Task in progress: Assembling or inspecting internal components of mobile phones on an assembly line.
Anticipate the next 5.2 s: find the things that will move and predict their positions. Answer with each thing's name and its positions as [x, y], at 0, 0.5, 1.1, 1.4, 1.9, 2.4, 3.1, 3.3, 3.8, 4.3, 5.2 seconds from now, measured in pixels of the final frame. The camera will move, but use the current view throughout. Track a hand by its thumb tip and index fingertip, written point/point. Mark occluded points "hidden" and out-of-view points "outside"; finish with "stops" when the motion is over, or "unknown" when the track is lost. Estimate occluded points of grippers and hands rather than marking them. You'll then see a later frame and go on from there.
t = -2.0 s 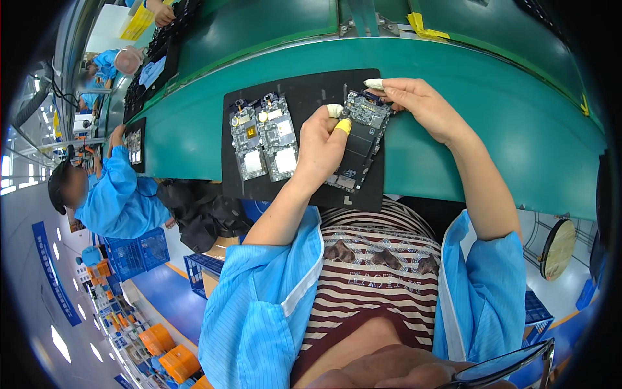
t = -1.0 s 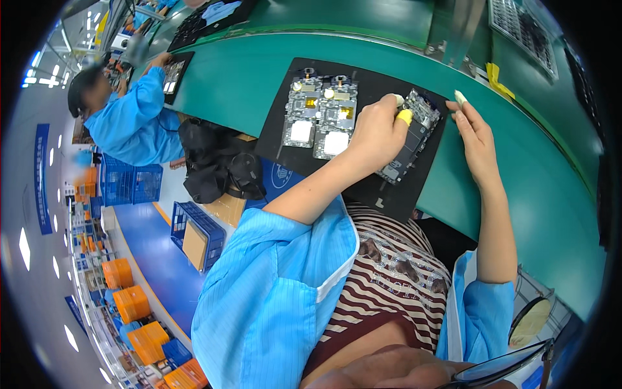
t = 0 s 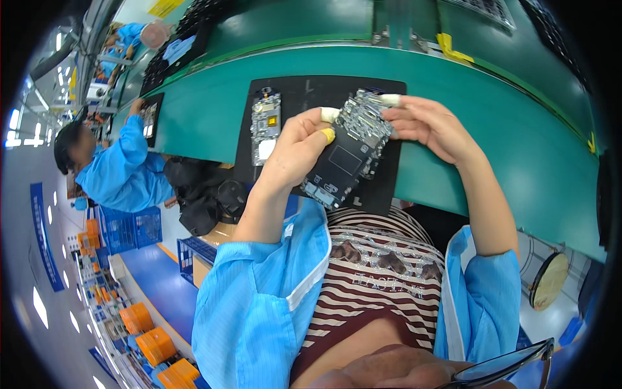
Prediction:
phone circuit board assembly: [346, 156] [373, 160] [370, 158] [372, 157] [373, 154] [373, 154] [373, 153] [373, 154] [361, 156] [324, 130] [333, 111]
phone circuit board assembly: [266, 126] [266, 126] [266, 126] [266, 126] [266, 126] [266, 126] [266, 126] [266, 126] [266, 126] [266, 126] [310, 138]
left hand: [333, 134]/[352, 117] [366, 142]/[380, 131] [358, 138]/[371, 133] [360, 137]/[366, 137] [360, 138]/[369, 130] [360, 133]/[368, 136] [361, 136]/[356, 142] [357, 137]/[355, 140] [348, 136]/[353, 137] [316, 111]/[312, 100] [296, 122]/[308, 109]
right hand: [408, 104]/[388, 103] [398, 120]/[380, 117] [399, 119]/[382, 111] [397, 118]/[380, 108] [399, 115]/[382, 103] [398, 116]/[381, 108] [397, 115]/[380, 105] [399, 122]/[384, 116] [393, 129]/[377, 119] [410, 101]/[400, 81] [410, 102]/[399, 88]

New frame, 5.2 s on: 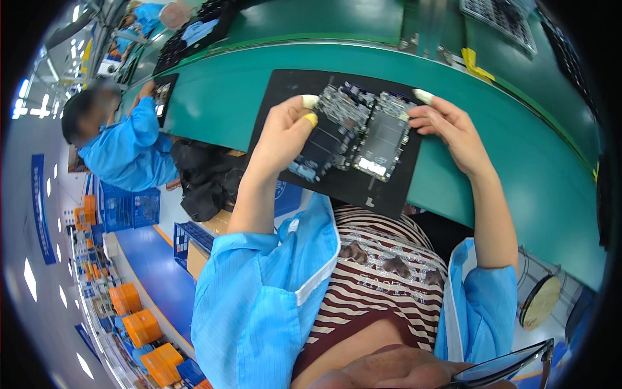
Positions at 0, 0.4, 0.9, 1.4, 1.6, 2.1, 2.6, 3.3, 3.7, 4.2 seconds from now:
phone circuit board assembly: [328, 134] [385, 164] [383, 167] [384, 165] [384, 165] [385, 165] [385, 165] [386, 163] [381, 145] [384, 142]
left hand: [316, 117]/[329, 105] [382, 152]/[393, 140] [379, 148]/[387, 143] [380, 145]/[388, 141] [378, 145]/[387, 139] [382, 143]/[382, 145] [377, 144]/[384, 141] [377, 141]/[373, 145] [377, 122]/[384, 119] [374, 121]/[379, 121]
right hand: [430, 111]/[419, 95] [420, 123]/[399, 120] [423, 124]/[405, 114] [418, 128]/[402, 116] [418, 128]/[402, 115] [419, 127]/[403, 112] [415, 129]/[400, 115] [414, 133]/[404, 131] [437, 110]/[421, 104] [433, 112]/[425, 107]

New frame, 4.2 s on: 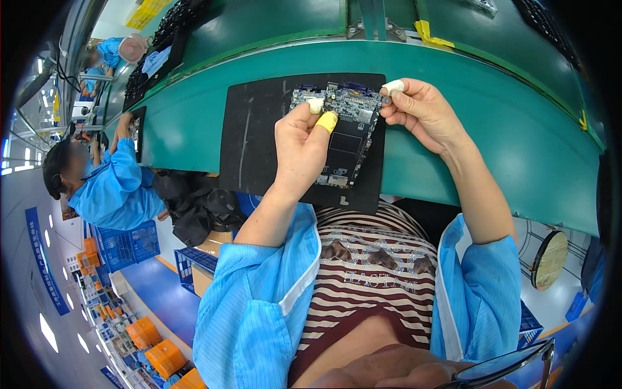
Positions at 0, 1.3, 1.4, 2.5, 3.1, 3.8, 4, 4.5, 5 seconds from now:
phone circuit board assembly: [347, 136] [361, 131] [361, 130] [359, 136] [363, 135] stops
left hand: [332, 118]/[337, 117] [347, 129]/[339, 136] [348, 129]/[340, 136] [342, 125]/[343, 127] [349, 127]/[344, 133] [352, 134]/[348, 131] [353, 137]/[350, 131] [353, 136]/[347, 136] [356, 131]/[347, 137]
right hand: [392, 95]/[383, 92] [393, 93]/[385, 85] [393, 93]/[385, 85] [395, 93]/[385, 87] [399, 93]/[389, 87] [401, 98]/[395, 90] [403, 98]/[397, 90] [404, 98]/[398, 89] [398, 89]/[390, 85]

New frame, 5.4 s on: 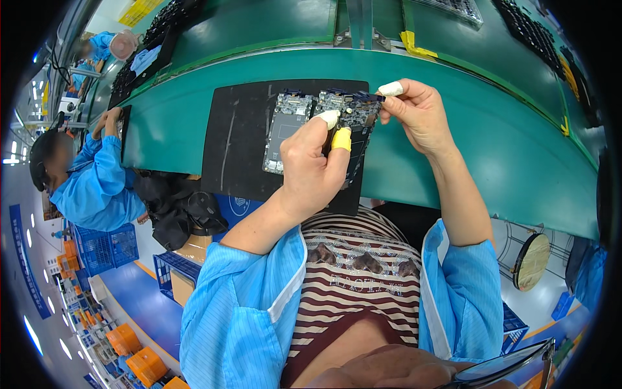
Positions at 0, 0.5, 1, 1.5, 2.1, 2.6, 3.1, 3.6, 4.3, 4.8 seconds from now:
left hand: [341, 135]/[335, 138] [333, 129]/[334, 128] [334, 127]/[328, 135] [337, 134]/[326, 142] [334, 132]/[333, 133] [332, 127]/[331, 129] [331, 127]/[325, 134] [332, 130]/[323, 139] [327, 130]/[317, 140] [330, 132]/[319, 144]

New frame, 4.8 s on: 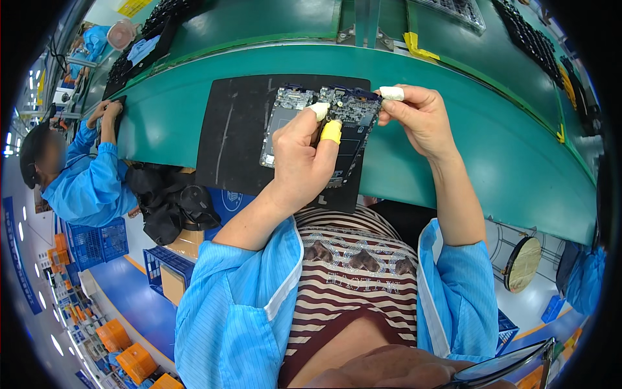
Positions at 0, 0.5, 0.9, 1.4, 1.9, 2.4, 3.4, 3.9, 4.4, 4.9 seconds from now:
phone circuit board assembly: [349, 135] [349, 135] [349, 135] [349, 135] [348, 135] [344, 140] [243, 132] [243, 132] [243, 132] hidden
black rectangular tray: [283, 137] [283, 137] [283, 137] [283, 137] [283, 137] [283, 137] [292, 137] [233, 143] [281, 157] [334, 170]
left hand: [331, 128]/[320, 139] [334, 129]/[321, 141] [334, 129]/[322, 141] [333, 130]/[322, 140] [334, 130]/[322, 140] [333, 128]/[330, 133] [224, 120]/[210, 115] [235, 140]/[228, 124] [258, 142]/[275, 124] [254, 148]/[268, 136]
right hand: [386, 104]/[376, 93] [385, 104]/[377, 94] [384, 104]/[378, 96] [383, 103]/[375, 97] [384, 105]/[377, 95] [381, 105]/[375, 97] [388, 95]/[380, 87] [292, 149]/[294, 130] [276, 167]/[280, 149] [409, 160]/[414, 147]

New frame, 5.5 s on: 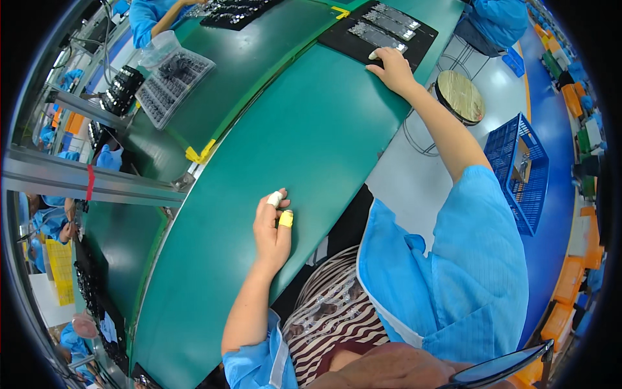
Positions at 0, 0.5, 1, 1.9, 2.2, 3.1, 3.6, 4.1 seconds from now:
black rectangular tray: [379, 37] [376, 25] [381, 16] outside stops
left hand: [285, 213]/[285, 192] [284, 219]/[286, 198] [286, 209]/[286, 195] outside/[258, 330] outside/[181, 371] outside/[207, 360] outside outside/[204, 365]
right hand: [370, 70]/[374, 60] [387, 46]/[395, 43] [399, 39]/[408, 28] [341, 68]/[352, 51] stops

